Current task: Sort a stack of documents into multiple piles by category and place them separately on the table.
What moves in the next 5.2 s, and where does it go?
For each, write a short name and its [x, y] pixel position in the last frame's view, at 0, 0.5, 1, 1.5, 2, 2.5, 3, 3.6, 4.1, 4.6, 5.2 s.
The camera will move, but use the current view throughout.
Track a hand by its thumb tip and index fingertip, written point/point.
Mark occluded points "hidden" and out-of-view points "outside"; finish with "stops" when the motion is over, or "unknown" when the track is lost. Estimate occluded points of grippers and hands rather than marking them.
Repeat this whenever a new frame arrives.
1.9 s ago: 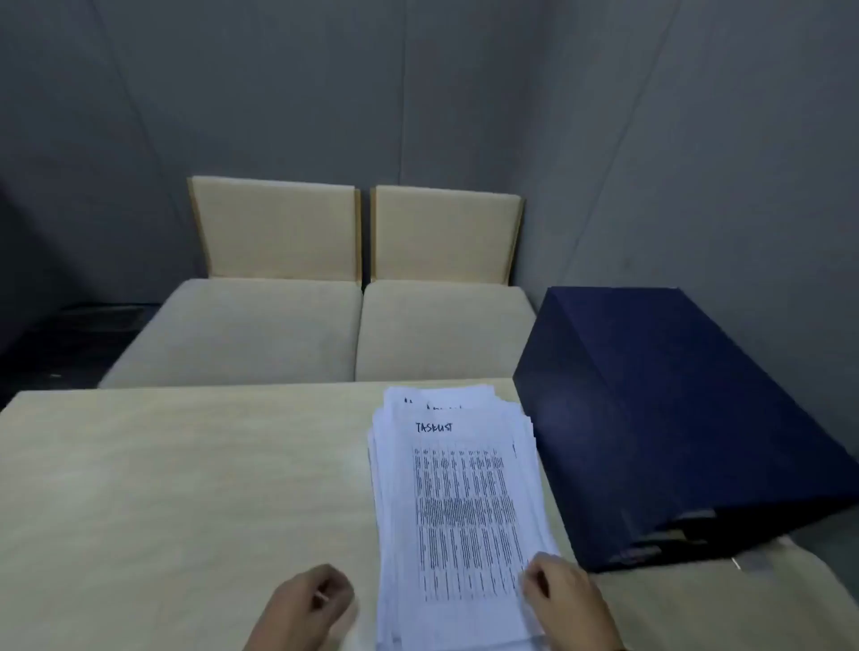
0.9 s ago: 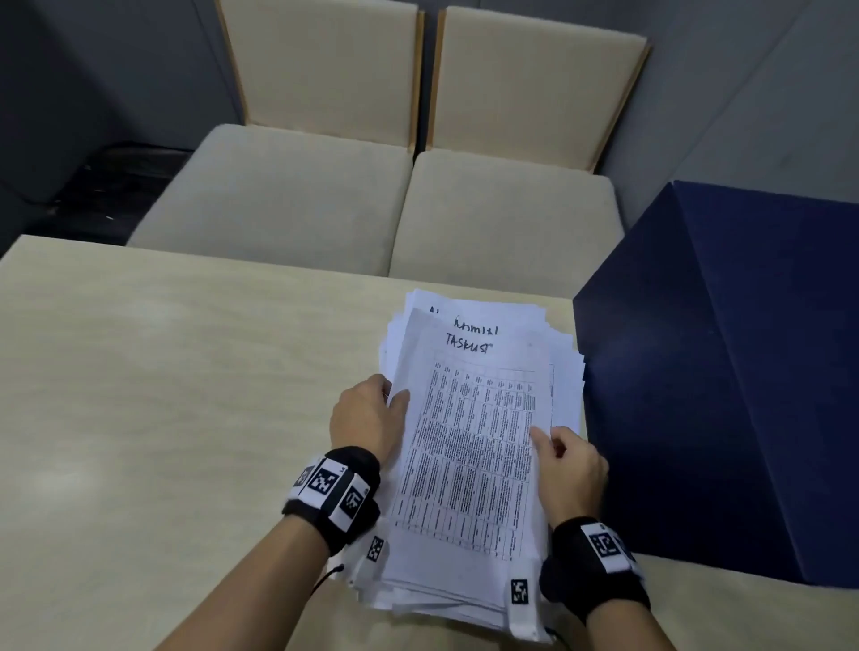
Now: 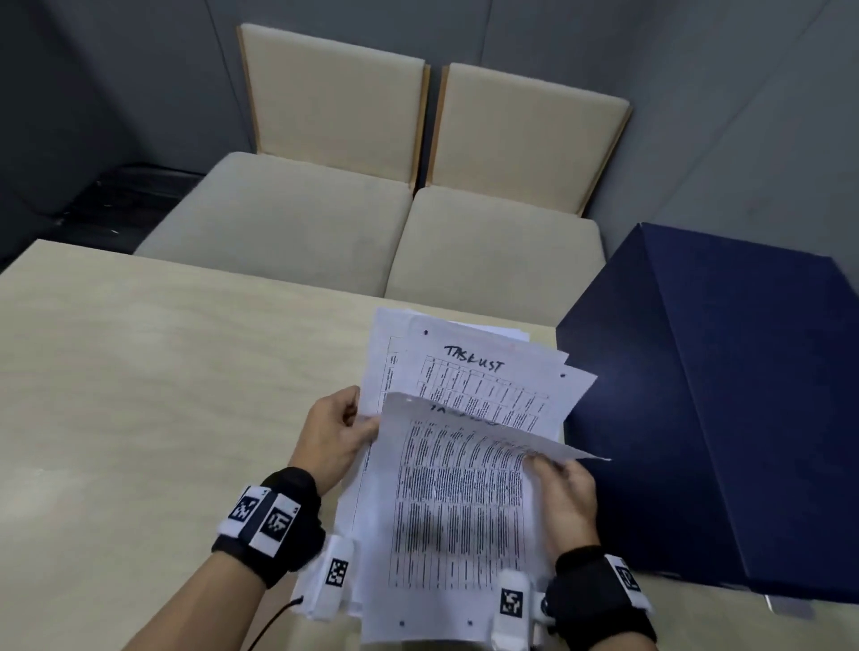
sheets headed TASKLIST: [463, 486] [461, 476] [464, 480] [465, 470] [464, 475] [458, 474] [463, 480] [468, 470] [511, 307] [333, 331] [81, 358]
left hand: [388, 419]/[370, 422] [366, 412]/[389, 402] [379, 421]/[360, 431] [385, 420]/[392, 437] [376, 430]/[363, 441] [377, 429]/[401, 435] [370, 421]/[354, 442] [418, 479]/[425, 440] [438, 327]/[420, 306] [259, 361]/[269, 361] outside
right hand: [526, 461]/[524, 460] [534, 465]/[530, 455] [534, 472]/[534, 464] [526, 455]/[525, 438] [530, 469]/[539, 443] [533, 452]/[529, 437] [530, 472]/[534, 450] [532, 441]/[538, 436] [571, 353]/[588, 331] [417, 387]/[426, 377] [298, 468]/[306, 429]

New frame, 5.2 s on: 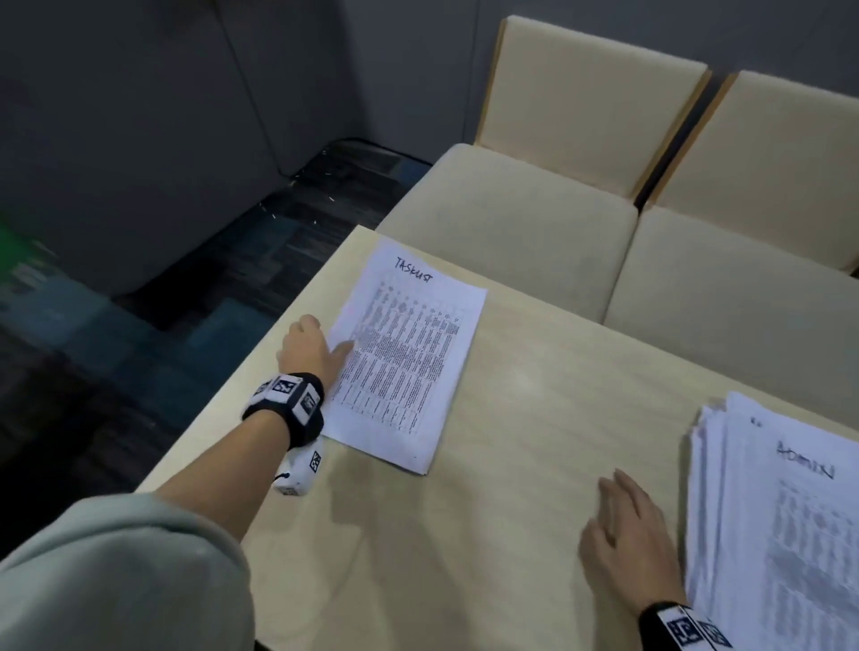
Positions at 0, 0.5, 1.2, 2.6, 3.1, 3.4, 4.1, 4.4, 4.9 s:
sheets headed TASKLIST: [400, 353] [381, 297] [377, 285] stops
sheets headed ADMIN in capitals: [812, 570] [812, 570] [812, 570] [849, 616] [818, 622] [839, 609] [827, 628] [825, 633] outside
left hand: [348, 340]/[320, 332] [384, 358]/[369, 301] [594, 441]/[595, 430] [723, 502]/[689, 515] [713, 549]/[749, 563] [724, 534]/[692, 510] [739, 557]/[770, 581] [709, 535]/[691, 530] [748, 529]/[770, 503]
right hand: [597, 535]/[603, 491] [595, 517]/[605, 486] [838, 598]/[839, 597] outside outside outside outside outside outside

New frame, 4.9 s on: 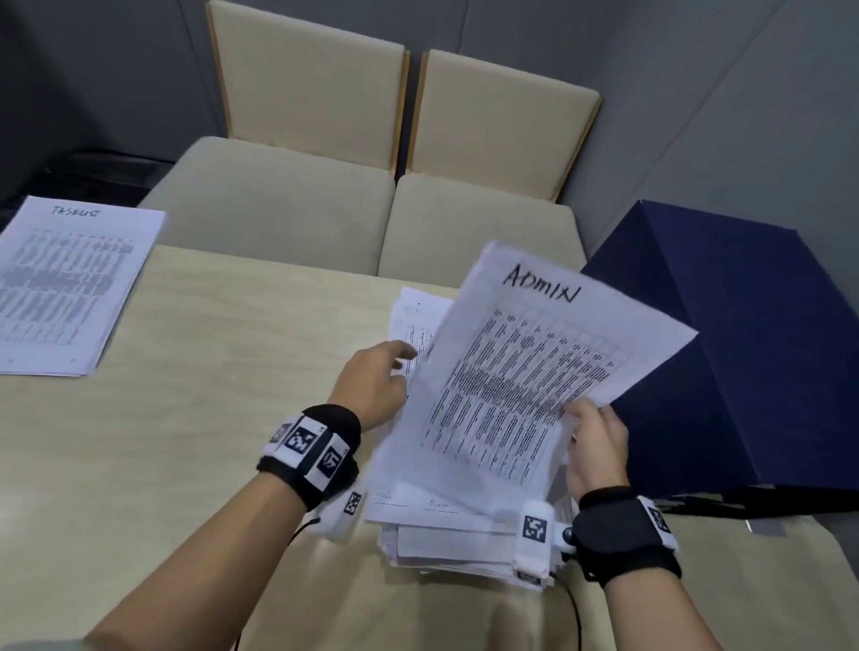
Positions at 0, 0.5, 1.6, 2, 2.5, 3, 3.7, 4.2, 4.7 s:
sheets headed ADMIN in capitals: [510, 392] [493, 333] outside outside outside stops
printed table sheets with unheaded top page: [427, 349] [427, 349] [427, 349] [427, 349] [427, 349] [472, 418] [510, 397] [512, 429] [502, 334]
left hand: [395, 378]/[414, 355] [421, 333]/[417, 344] outside outside [342, 359]/[343, 353] [412, 387]/[396, 378] [389, 385]/[382, 381] [436, 398]/[442, 397] [439, 374]/[444, 338]
right hand: [569, 405]/[571, 406] [533, 377]/[539, 360] [312, 447]/[321, 424] [327, 423]/[337, 401] [500, 421]/[504, 413] [518, 435]/[538, 434] [571, 415]/[572, 414] [563, 432]/[564, 428] [557, 346]/[583, 322]

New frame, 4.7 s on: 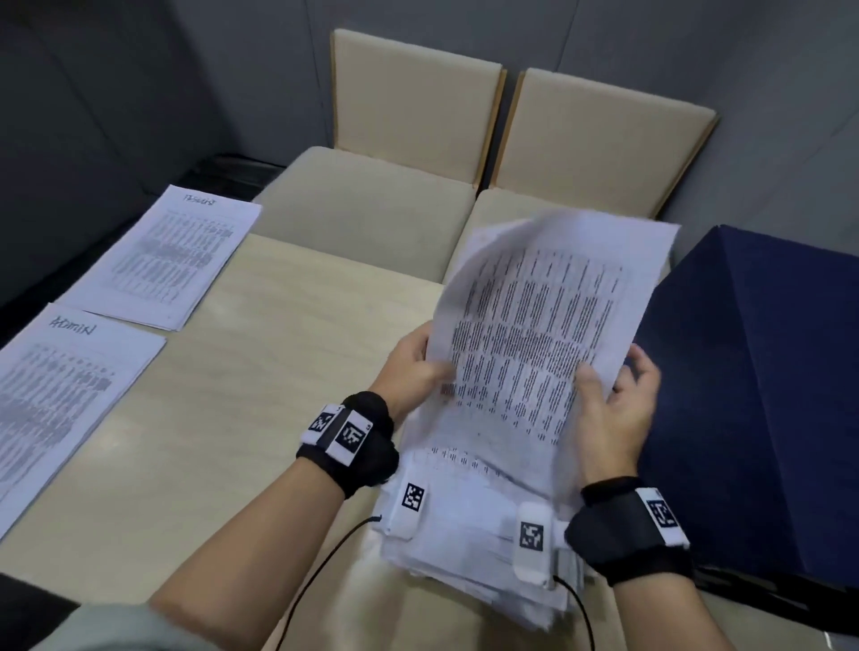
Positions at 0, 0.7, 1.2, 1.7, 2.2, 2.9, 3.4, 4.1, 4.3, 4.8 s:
printed table sheets with unheaded top page: [526, 349] [315, 317] [288, 310] [290, 285] stops
sheets headed Admin in bold: [463, 477] [463, 477] [463, 477] [463, 477] [463, 477] [495, 414] [499, 445] [493, 422] [509, 412] [500, 448]
left hand: [453, 377]/[465, 343] [236, 322]/[247, 321] [264, 350]/[261, 328] [269, 339]/[263, 302] [379, 336]/[376, 328] [443, 379]/[448, 386] [426, 389]/[407, 397] [434, 385]/[404, 387] [421, 362]/[394, 379] [407, 399]/[432, 399]
right hand: [586, 370]/[621, 350] [461, 415]/[475, 405] [466, 431]/[471, 423] [468, 429]/[471, 426] [527, 443]/[549, 438] [554, 425]/[576, 404] [578, 426]/[578, 421] [569, 430]/[571, 427] [581, 435]/[588, 430] [576, 454]/[562, 434]

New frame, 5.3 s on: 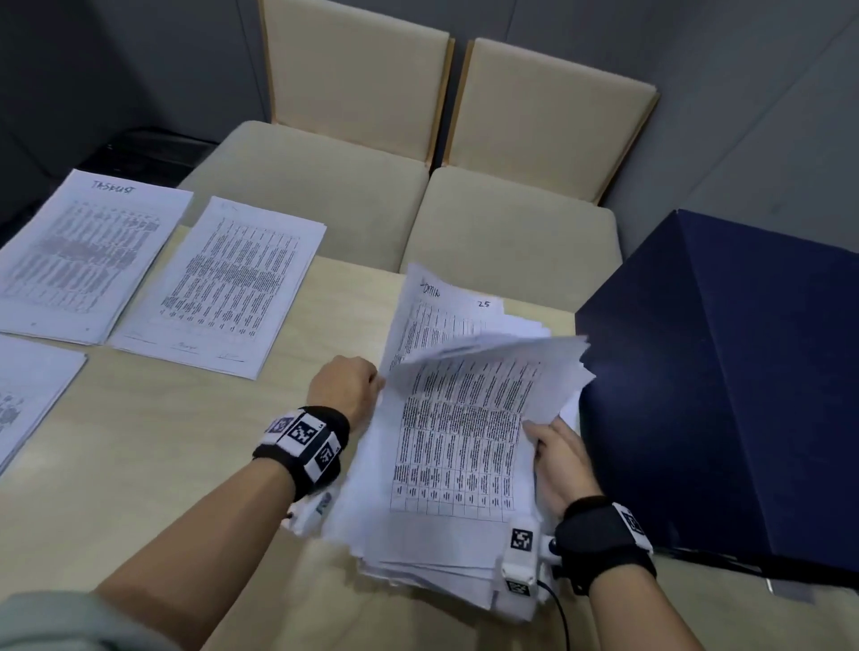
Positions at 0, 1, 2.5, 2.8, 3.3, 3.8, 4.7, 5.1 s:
sheets headed Admin in bold: [459, 430] [466, 430] [467, 436] [471, 433] [481, 429] [490, 398] [510, 328] [483, 319]
left hand: [376, 372]/[365, 394] [375, 386]/[377, 396] [379, 395]/[378, 404] [391, 359]/[372, 384] [411, 397]/[422, 401] [405, 410]/[434, 368] [467, 312]/[449, 300] [392, 332]/[395, 330]
right hand: [521, 430]/[516, 418] [533, 427]/[545, 428] [518, 443]/[528, 428] [523, 438]/[529, 440] [546, 442]/[547, 430] [559, 404]/[561, 392] [548, 361]/[557, 341] [506, 371]/[501, 355]

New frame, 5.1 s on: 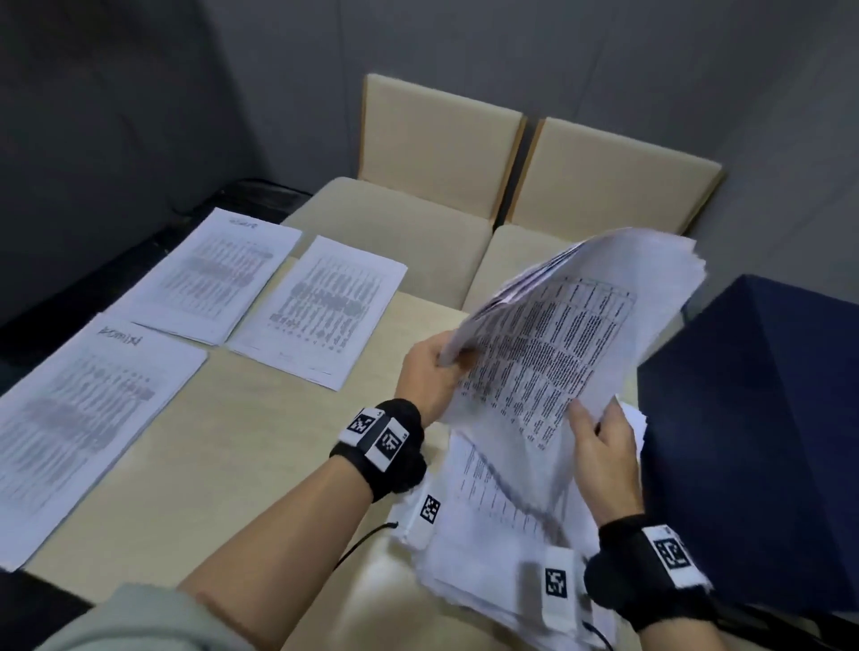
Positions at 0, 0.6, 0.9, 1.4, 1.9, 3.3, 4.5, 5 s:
sheets headed Admin in bold: [544, 362] [281, 495] [287, 478] [159, 430] [141, 397] stops
sheets headed HR: [503, 497] [503, 497] [503, 497] [503, 497] [503, 497] [552, 449] [534, 464] [550, 472]
left hand: [474, 356]/[479, 354] [161, 477]/[154, 470] [134, 466]/[139, 455] outside/[0, 394] [126, 350]/[128, 347] [453, 386]/[441, 402] [470, 416]/[482, 417] [453, 424]/[445, 430]
right hand: [575, 403]/[572, 387] [455, 489]/[468, 486] [454, 509]/[468, 507] [434, 543]/[464, 530] [455, 526]/[472, 519] [626, 469]/[618, 460] [593, 479]/[597, 465] [617, 500]/[621, 485]

